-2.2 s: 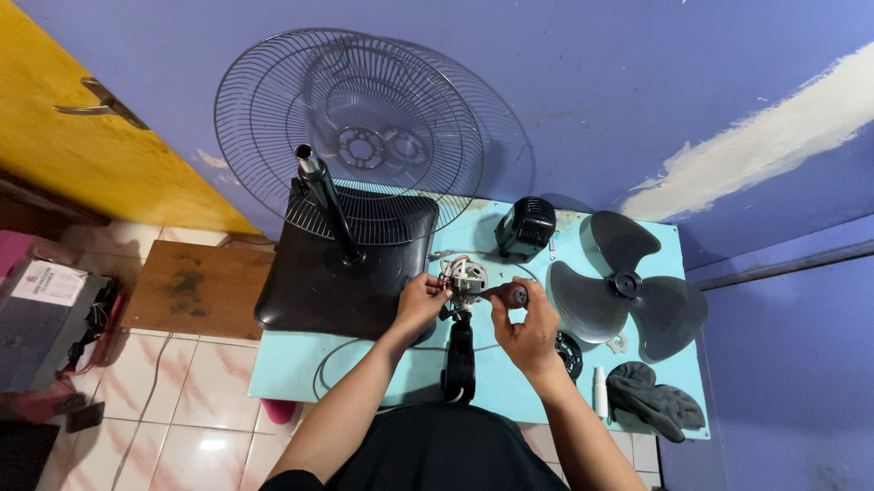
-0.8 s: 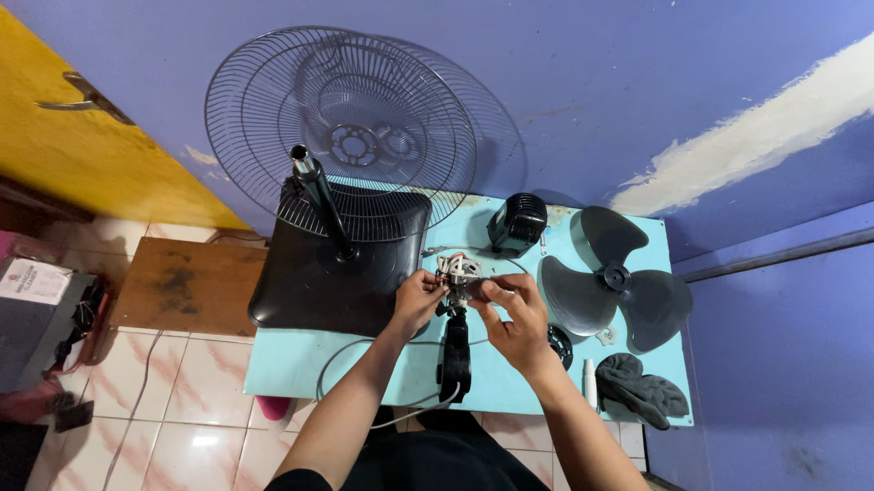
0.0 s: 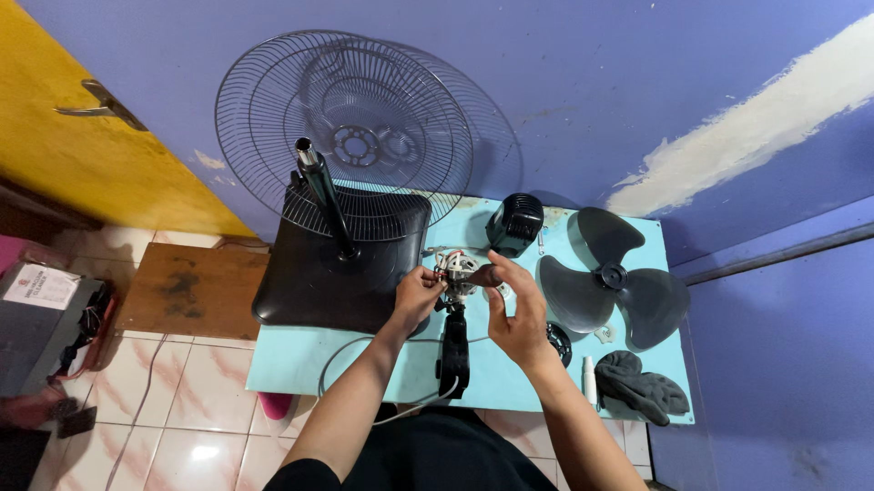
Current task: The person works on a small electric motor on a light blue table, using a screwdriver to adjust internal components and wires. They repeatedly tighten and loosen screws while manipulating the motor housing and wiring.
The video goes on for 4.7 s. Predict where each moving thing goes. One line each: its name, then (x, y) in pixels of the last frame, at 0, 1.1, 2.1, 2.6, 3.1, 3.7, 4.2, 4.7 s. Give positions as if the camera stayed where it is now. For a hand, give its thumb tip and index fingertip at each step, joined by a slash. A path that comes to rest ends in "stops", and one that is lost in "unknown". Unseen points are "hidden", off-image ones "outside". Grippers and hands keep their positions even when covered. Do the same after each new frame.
dark-handled screwdriver: (479, 277) (480, 281) (481, 281) (487, 278) (502, 280) (499, 292) (481, 296) (480, 274)
right hand: (484, 286)/(496, 271) (481, 294)/(496, 270) (490, 290)/(498, 269) (497, 290)/(501, 269) (522, 287)/(534, 266) (495, 316)/(509, 320) (476, 333)/(486, 321) (437, 312)/(453, 311)

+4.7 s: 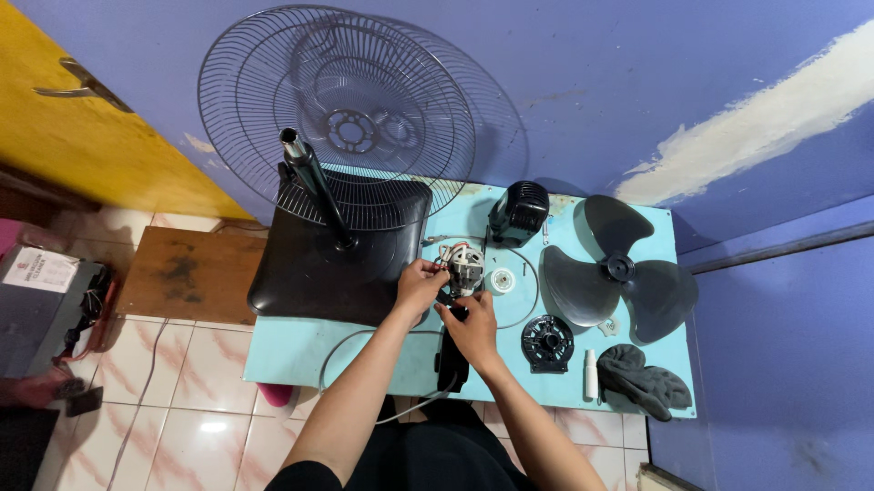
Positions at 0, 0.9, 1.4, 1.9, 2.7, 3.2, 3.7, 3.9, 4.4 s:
right hand: (440, 307)/(456, 306) (457, 297)/(464, 293) (460, 295)/(465, 287) (450, 299)/(453, 284) (468, 282)/(475, 263) (467, 275)/(472, 259) (468, 266)/(473, 249) (469, 252)/(474, 233) (470, 245)/(475, 232)

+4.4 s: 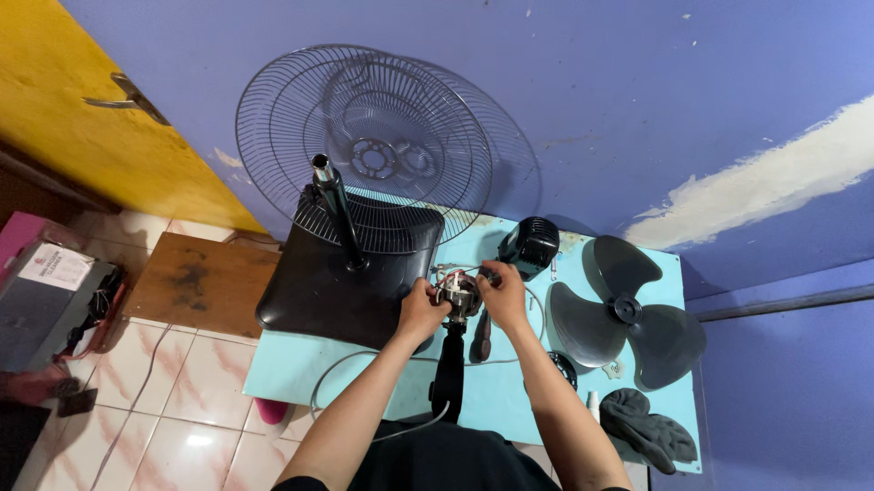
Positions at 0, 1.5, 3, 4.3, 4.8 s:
dark-handled screwdriver: (482, 334) (557, 300) (506, 320) (500, 322) (496, 319)
left hand: (447, 303)/(431, 294) (445, 306)/(440, 281) (456, 309)/(454, 292) stops
right hand: (479, 276)/(485, 263) (547, 307)/(557, 290) (491, 324)/(503, 308) (486, 324)/(508, 303) (482, 324)/(497, 306)

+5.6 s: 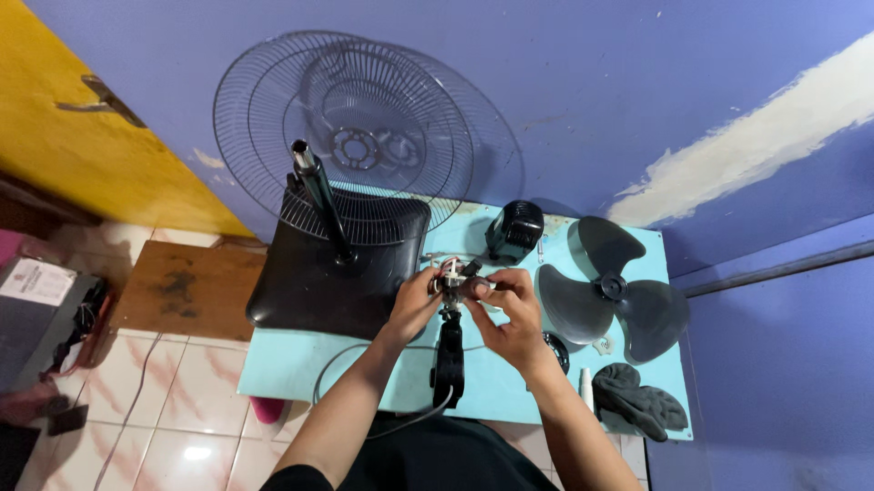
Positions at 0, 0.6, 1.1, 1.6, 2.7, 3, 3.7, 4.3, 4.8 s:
dark-handled screwdriver: (474, 289) (475, 289) (472, 290) (464, 290) (468, 289) (463, 295) (494, 294) (498, 294) (490, 308)
right hand: (474, 300)/(480, 288) (471, 303)/(480, 291) (463, 299)/(475, 289) (462, 300)/(470, 293) (464, 303)/(473, 294) (457, 308)/(465, 297) (504, 303)/(512, 281) (501, 316)/(516, 321) (488, 334)/(491, 333)

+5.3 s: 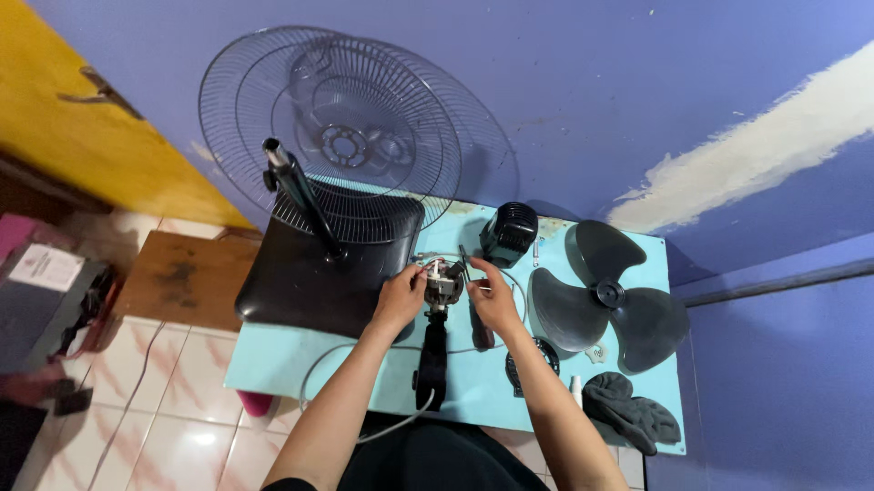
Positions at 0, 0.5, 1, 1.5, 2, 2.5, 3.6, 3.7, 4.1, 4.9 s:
left hand: (425, 272)/(423, 273) (442, 280)/(417, 259) (450, 286)/(417, 262) (443, 289)/(418, 262) (440, 290)/(425, 265) (441, 288)/(431, 273) (445, 283)/(413, 257) (443, 279)/(407, 256) (443, 274)/(427, 264) (457, 287)/(430, 269)
right hand: (470, 286)/(472, 263) (460, 277)/(465, 259) (471, 263)/(471, 252) (472, 272)/(469, 276) (460, 267)/(463, 251) (471, 276)/(470, 273) (458, 286)/(456, 282) (456, 287)/(454, 284) (462, 286)/(459, 284) (477, 295)/(474, 288)

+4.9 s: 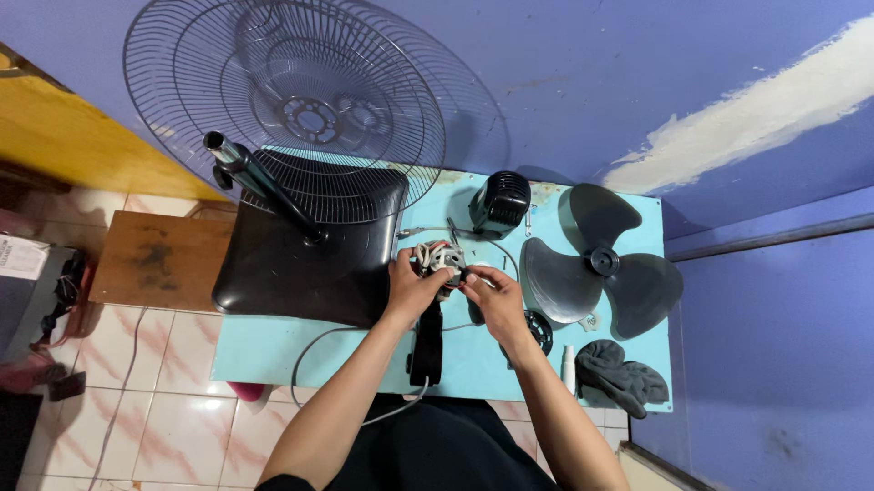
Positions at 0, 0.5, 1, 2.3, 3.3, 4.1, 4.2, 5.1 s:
fan motor with black neck and cord: (441, 263) (454, 251) (456, 244) (455, 269) (454, 261) (461, 261) stops
left hand: (451, 272)/(422, 254) (461, 271)/(430, 233) (460, 272)/(432, 234) (467, 294)/(431, 257) (466, 284)/(429, 247) (471, 286)/(437, 246) stops
right hand: (472, 277)/(469, 270) (483, 278)/(483, 263) (483, 277)/(483, 266) (470, 315)/(475, 305) (492, 283)/(491, 276) (492, 341)/(489, 329) (493, 343)/(490, 331) (474, 358)/(473, 346)

